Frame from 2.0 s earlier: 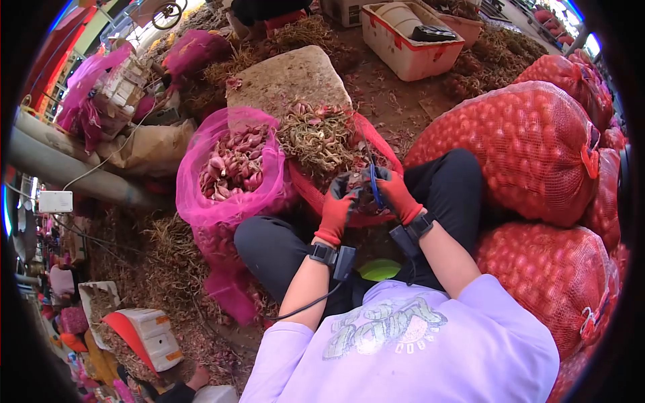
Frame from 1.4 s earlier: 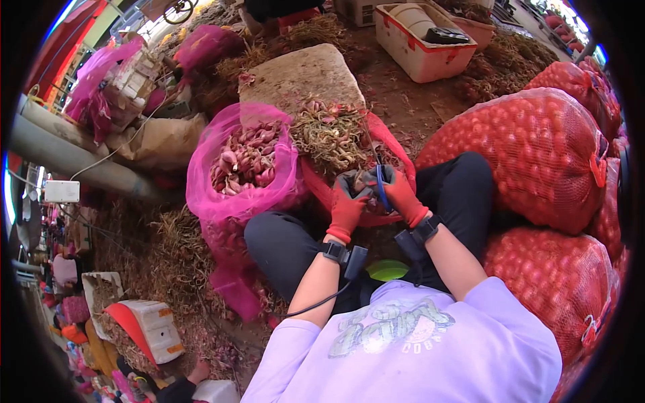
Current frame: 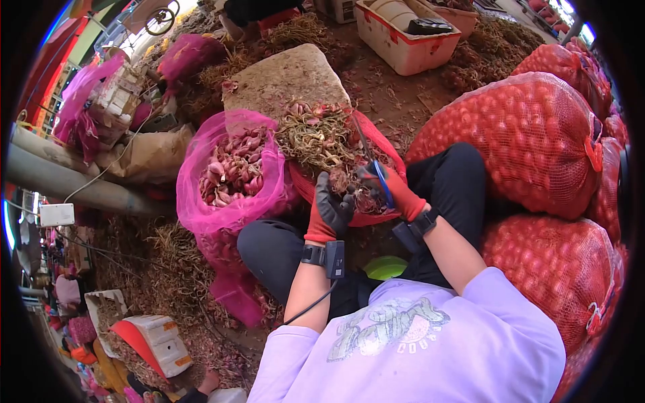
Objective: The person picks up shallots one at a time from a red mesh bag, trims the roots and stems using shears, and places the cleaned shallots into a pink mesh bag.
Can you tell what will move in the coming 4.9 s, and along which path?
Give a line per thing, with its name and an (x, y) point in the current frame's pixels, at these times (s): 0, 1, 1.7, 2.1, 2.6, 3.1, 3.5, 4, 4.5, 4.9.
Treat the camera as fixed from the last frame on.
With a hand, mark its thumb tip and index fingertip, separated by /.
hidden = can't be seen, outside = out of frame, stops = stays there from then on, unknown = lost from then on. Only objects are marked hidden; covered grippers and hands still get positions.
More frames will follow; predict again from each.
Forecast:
blue-handled shears: (374, 164) (378, 192) (367, 190) (376, 194) (375, 190) (374, 191) (378, 190) (379, 196) (376, 195) (379, 185)
left hand: (327, 174)/(343, 172) (315, 174)/(337, 177) (332, 178)/(341, 173) (319, 177)/(329, 173) (342, 183)/(339, 173) (341, 186)/(330, 166) (343, 188)/(325, 165) (341, 189)/(324, 166) (338, 193)/(321, 166) (342, 187)/(324, 165)
right hand: (362, 179)/(361, 175) (377, 212)/(389, 191) (371, 212)/(383, 193) (374, 214)/(388, 197) (377, 202)/(390, 198) (378, 209)/(390, 196) (378, 205)/(390, 206) (379, 209)/(392, 207) (383, 210)/(397, 205) (379, 201)/(388, 199)

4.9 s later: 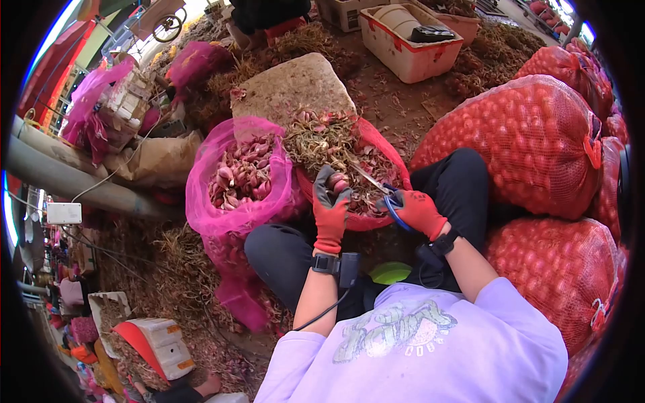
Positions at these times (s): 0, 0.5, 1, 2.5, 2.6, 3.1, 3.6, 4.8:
blue-handled shears: (384, 189) (376, 166) (380, 189) (379, 189) (381, 191) (389, 189) (386, 195) (389, 180)
purple shallot: (339, 182) (356, 182) (330, 178) (336, 181) (335, 183) (338, 181) (333, 192) (360, 193)
left hand: (348, 191)/(331, 170) (357, 190)/(351, 171) (339, 188)/(320, 169) (343, 193)/(326, 169) (342, 194)/(327, 169) (334, 187)/(335, 168) (330, 188)/(344, 175) (364, 200)/(357, 179)
right hand: (384, 205)/(393, 203) (367, 180)/(365, 181) (382, 207)/(393, 191) (382, 207)/(396, 195) (385, 207)/(398, 195) (391, 206)/(401, 198) (393, 210)/(400, 197) (378, 190)/(370, 190)

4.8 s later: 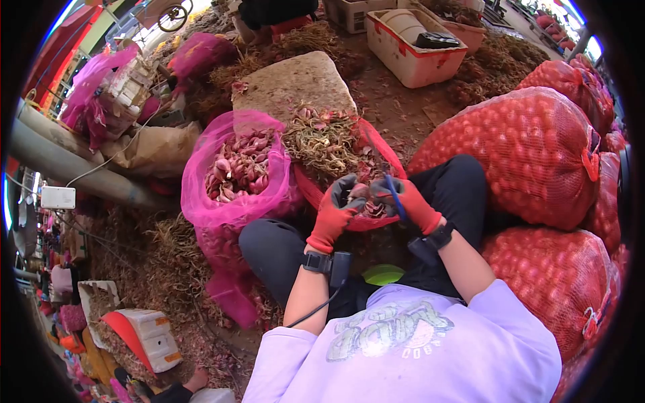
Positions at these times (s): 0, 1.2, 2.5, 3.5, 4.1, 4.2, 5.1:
blue-handled shears: (388, 181) (375, 179) (376, 187) (384, 212) (381, 205) (383, 201) (364, 177)
purple shallot: (359, 192) (334, 178) (337, 179) (341, 196) (333, 187) (330, 187) (312, 177)
left hand: (362, 199)/(355, 178) (338, 182)/(336, 176) (327, 183)/(335, 178) (337, 191)/(340, 183) (329, 191)/(328, 185) (325, 189)/(320, 181) (308, 183)/(302, 169)
right hand: (377, 190)/(368, 190) (369, 197)/(380, 187) (383, 207)/(396, 194) (388, 228)/(393, 216) (388, 224)/(402, 209) (387, 220)/(401, 205) (373, 192)/(385, 182)

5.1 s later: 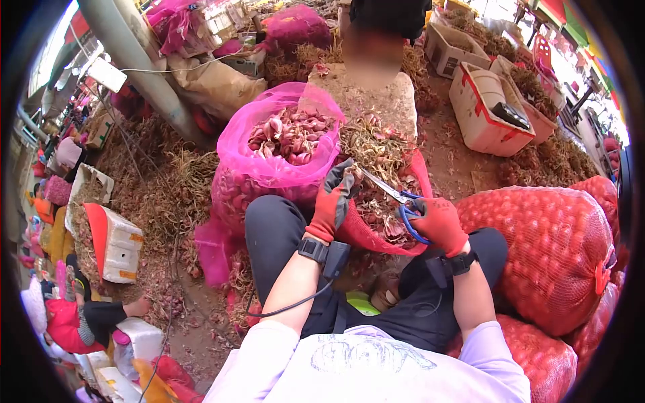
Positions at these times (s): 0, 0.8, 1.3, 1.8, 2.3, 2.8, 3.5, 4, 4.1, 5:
blue-handled shears: (400, 197) (402, 198) (412, 175) (392, 186) (403, 176) (406, 179) (414, 181) (416, 172) (430, 164) (426, 173)
purple shallot: (354, 174) (359, 180) (378, 195) (380, 196) (380, 199) (389, 198) (359, 161) hidden hidden hidden
bunch of shallots with dry stems: (375, 144) (375, 144) (375, 144) (375, 144) (375, 144) (375, 144) (375, 144) (375, 144) (375, 144) (399, 135)
left hand: (347, 177)/(348, 163) (350, 178)/(354, 170) (370, 192)/(375, 184) (376, 197)/(379, 189) (383, 203)/(382, 186) (391, 209)/(393, 189) (362, 158)/(367, 149) (415, 164)/(418, 165) (437, 159)/(439, 158) (382, 92)/(381, 78)
right hand: (403, 214)/(417, 213) (404, 215)/(418, 212) (402, 199)/(408, 185) (390, 212)/(392, 197) (396, 200)/(397, 188) (397, 202)/(395, 193) (408, 195)/(407, 195) (416, 194)/(417, 181) (429, 186)/(427, 174) (423, 185)/(418, 187)

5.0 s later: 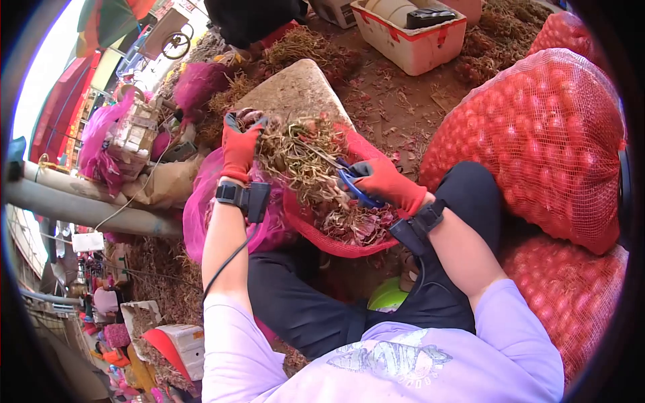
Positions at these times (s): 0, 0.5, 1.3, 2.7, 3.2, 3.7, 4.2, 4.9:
blue-handled shears: (343, 169) (352, 180) (306, 190) (298, 188) (316, 180) (306, 165) (319, 167) (322, 221)
purple shallot: (248, 120) (287, 191) (271, 190) (274, 192) (265, 185) (287, 191) (277, 199) (298, 226)
bunch of shallots with dry stems: (298, 149) (311, 158) (302, 155) (304, 155) stops
left hand: (259, 121)/(249, 109) (293, 199)/(280, 187) (270, 193)/(268, 187) (278, 197)/(268, 188) (257, 192)/(254, 187) (294, 187)/(293, 181) (280, 200)/(270, 193) (301, 225)/(293, 220)
right hand: (345, 186)/(346, 187) (356, 195)/(373, 189) (309, 187)/(313, 205) (300, 199)/(306, 203) (316, 185)/(321, 196) (297, 184)/(297, 187) (311, 177)/(311, 180) (323, 228)/(333, 237)

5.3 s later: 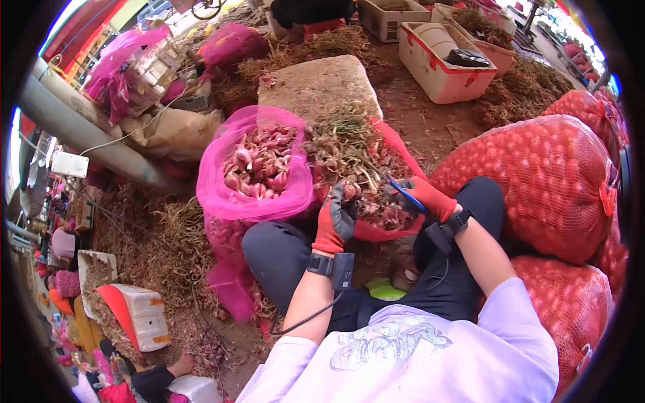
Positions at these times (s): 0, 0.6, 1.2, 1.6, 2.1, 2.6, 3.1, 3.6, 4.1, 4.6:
blue-handled shears: (393, 183) (391, 183) (375, 194) (377, 193) (376, 194) (382, 186) (387, 187) (381, 193) (377, 196) (386, 190)
purple shallot: (350, 190) (372, 195) (336, 177) (347, 177) (350, 180) (341, 185) stops
left hand: (338, 187)/(343, 183) (357, 184)/(377, 186) (337, 182)/(340, 175) (347, 183)/(350, 172) (358, 192)/(355, 176) (330, 177)/(342, 177) (328, 172)/(339, 186) (327, 172)/(343, 186) (329, 178)/(345, 191) (325, 174)/(341, 187)
right hand: (391, 190)/(390, 198) (383, 195)/(381, 186) (372, 215)/(385, 201) (373, 208)/(387, 206) (370, 214)/(383, 205) (380, 203)/(387, 192) (387, 210)/(397, 186) (388, 210)/(398, 194) (384, 212)/(394, 200) (387, 208)/(393, 187)

